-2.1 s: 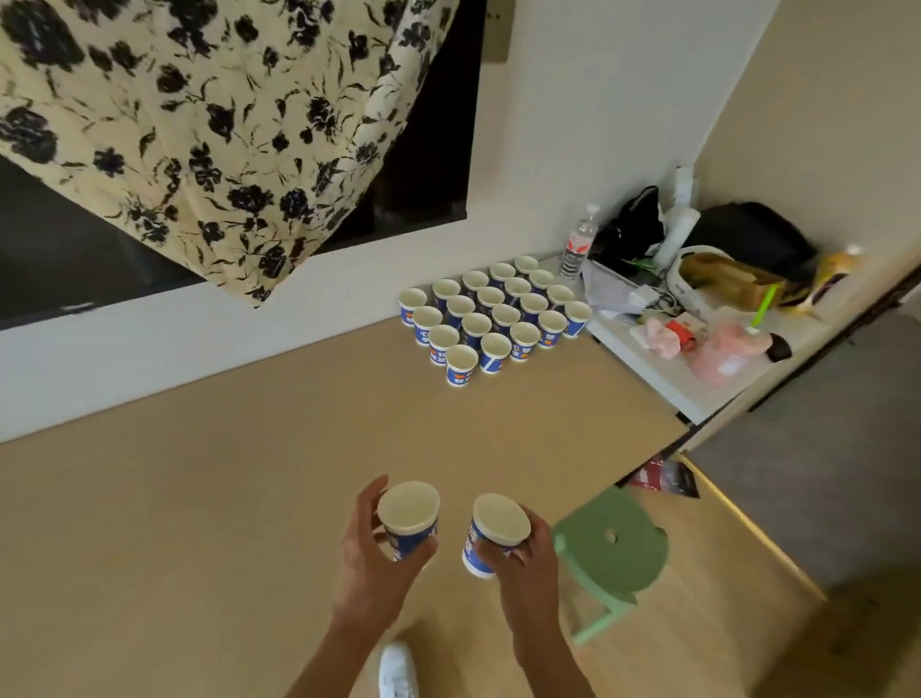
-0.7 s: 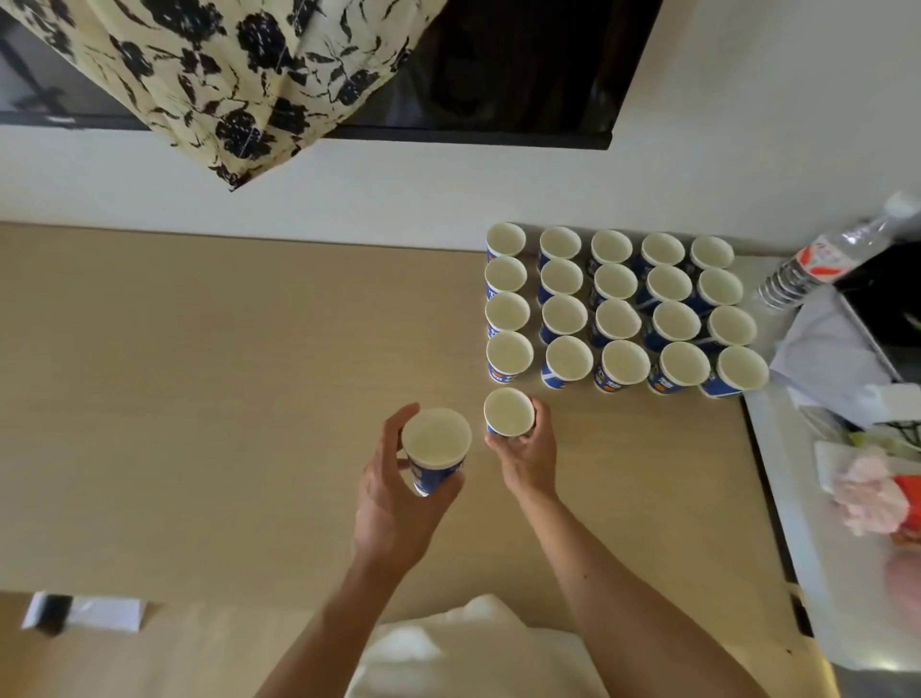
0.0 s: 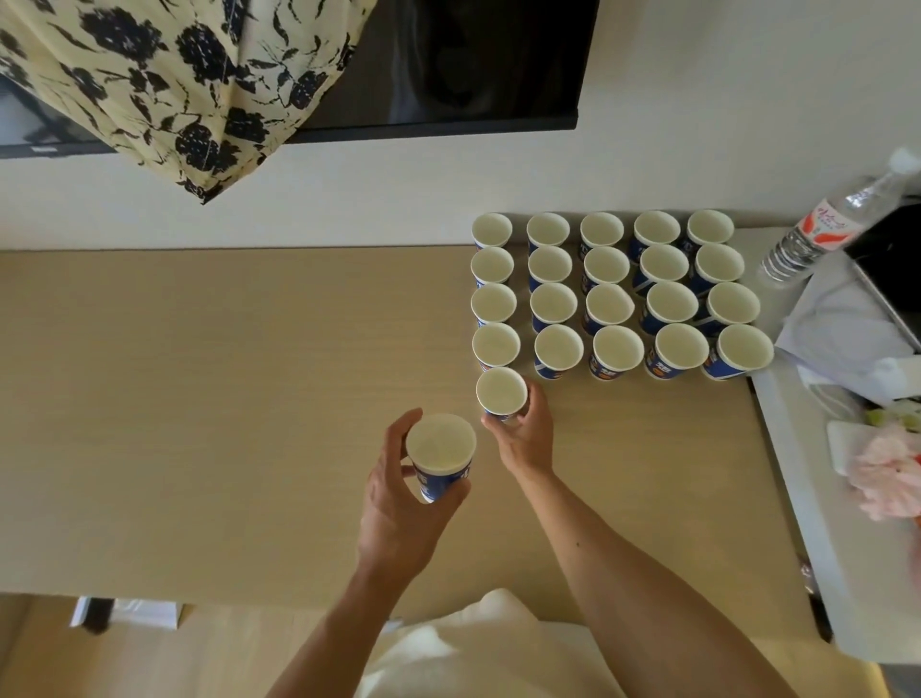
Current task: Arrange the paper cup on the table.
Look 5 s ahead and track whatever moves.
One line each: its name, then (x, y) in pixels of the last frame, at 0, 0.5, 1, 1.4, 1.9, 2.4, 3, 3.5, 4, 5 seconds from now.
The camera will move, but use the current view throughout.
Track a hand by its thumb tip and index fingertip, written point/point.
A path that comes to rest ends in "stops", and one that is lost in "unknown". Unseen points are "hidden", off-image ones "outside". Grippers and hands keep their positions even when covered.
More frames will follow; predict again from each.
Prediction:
blue and white paper cup: (440, 453) (490, 439) (574, 421) (561, 409) (566, 398) stops
left hand: (466, 482)/(426, 417) (511, 468)/(474, 398) (555, 465)/(511, 387) (511, 467)/(472, 409) (496, 475)/(457, 424) (447, 467)/(406, 425) (14, 597)/outside outside outside outside
right hand: (484, 417)/(509, 386) (511, 498)/(513, 431) (549, 450)/(577, 411) (540, 432)/(570, 404) (544, 420)/(573, 391) (547, 481)/(585, 455) (189, 492)/(210, 440) outside outside outside

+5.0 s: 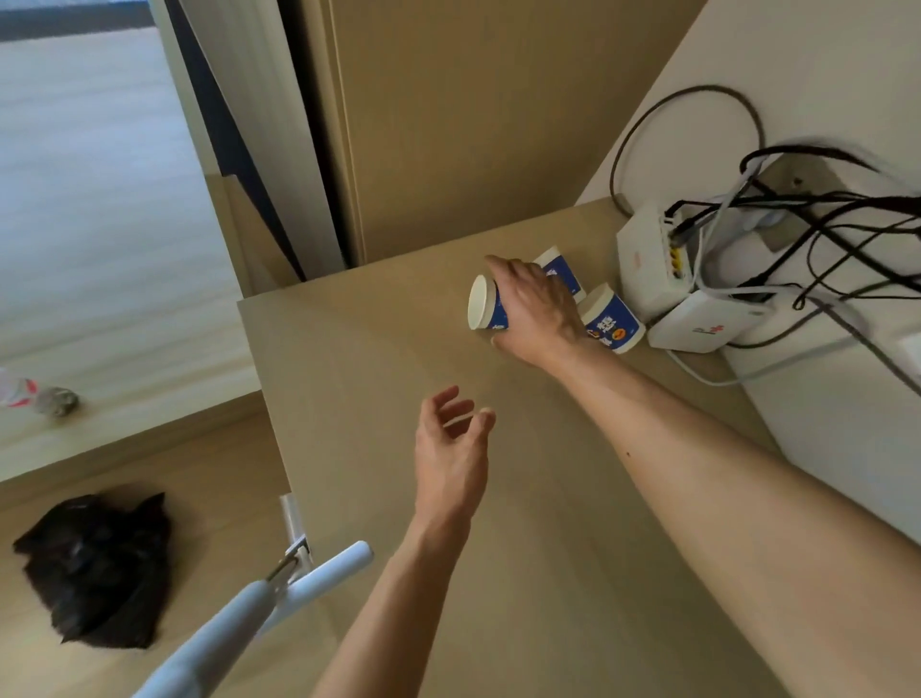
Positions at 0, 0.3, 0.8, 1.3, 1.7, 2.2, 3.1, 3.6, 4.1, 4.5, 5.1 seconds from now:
blue and white paper cup: (491, 304) (489, 325) (478, 380) (491, 472) (586, 657) outside hidden hidden hidden hidden hidden
blue and white paper cup: (560, 273) (560, 273) (560, 273) (512, 277) (739, 616) outside hidden hidden outside outside outside
left hand: (483, 407)/(461, 384) (492, 395)/(442, 363) (507, 385)/(476, 364) (529, 487)/(492, 450) outside/(580, 629) outside unknown
right hand: (495, 339)/(494, 258) (472, 353)/(492, 283) (495, 305)/(529, 264) (488, 301)/(523, 239) (692, 627)/(771, 582) outside unknown

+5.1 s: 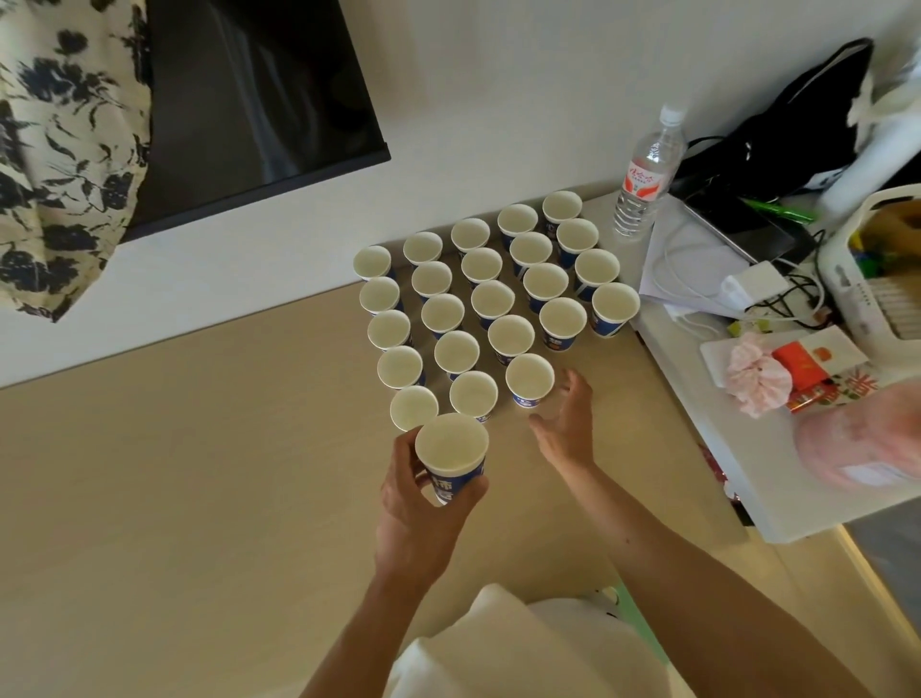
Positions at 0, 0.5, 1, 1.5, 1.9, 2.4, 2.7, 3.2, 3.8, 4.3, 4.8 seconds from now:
blue and white paper cup: (452, 455) (527, 412) (588, 372) (581, 361) stops
left hand: (482, 485)/(437, 435) (547, 449)/(512, 388) (494, 462)/(460, 419) (477, 464)/(446, 430) (444, 460)/(411, 429) (217, 552)/(168, 535) outside outside outside outside outside
right hand: (530, 415)/(561, 375) (520, 457)/(530, 382) (565, 401)/(595, 367) (559, 387)/(590, 350) (587, 441)/(618, 410) (344, 507)/(351, 453) (121, 600)/(110, 553) outside outside outside outside

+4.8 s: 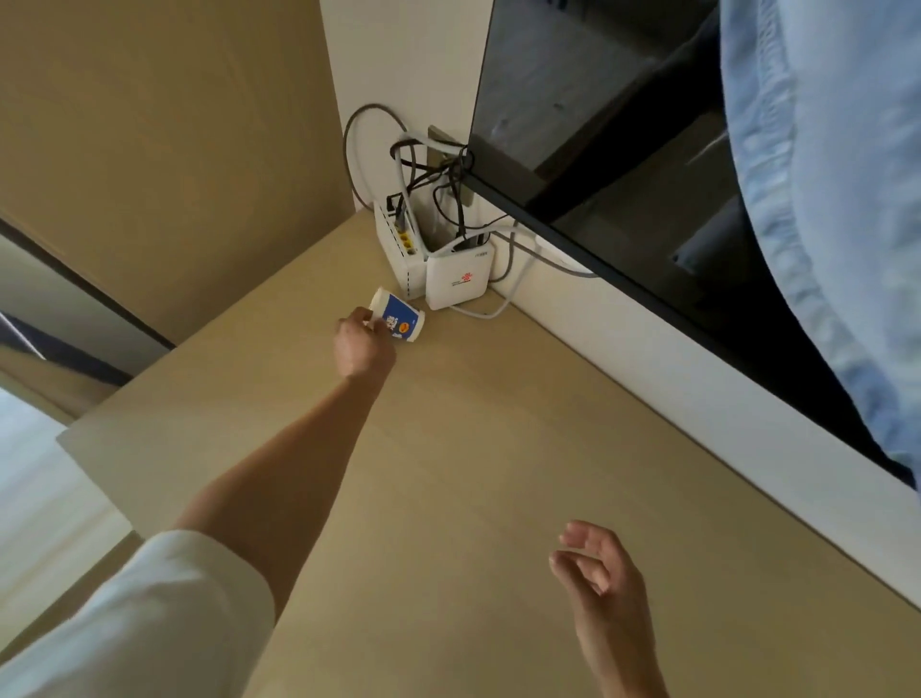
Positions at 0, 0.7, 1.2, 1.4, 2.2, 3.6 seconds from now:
blue and white paper cup: (397, 317) outside outside outside outside outside
left hand: (373, 322)/(375, 322) outside outside outside outside outside
right hand: (550, 563)/(560, 538) outside outside outside outside outside

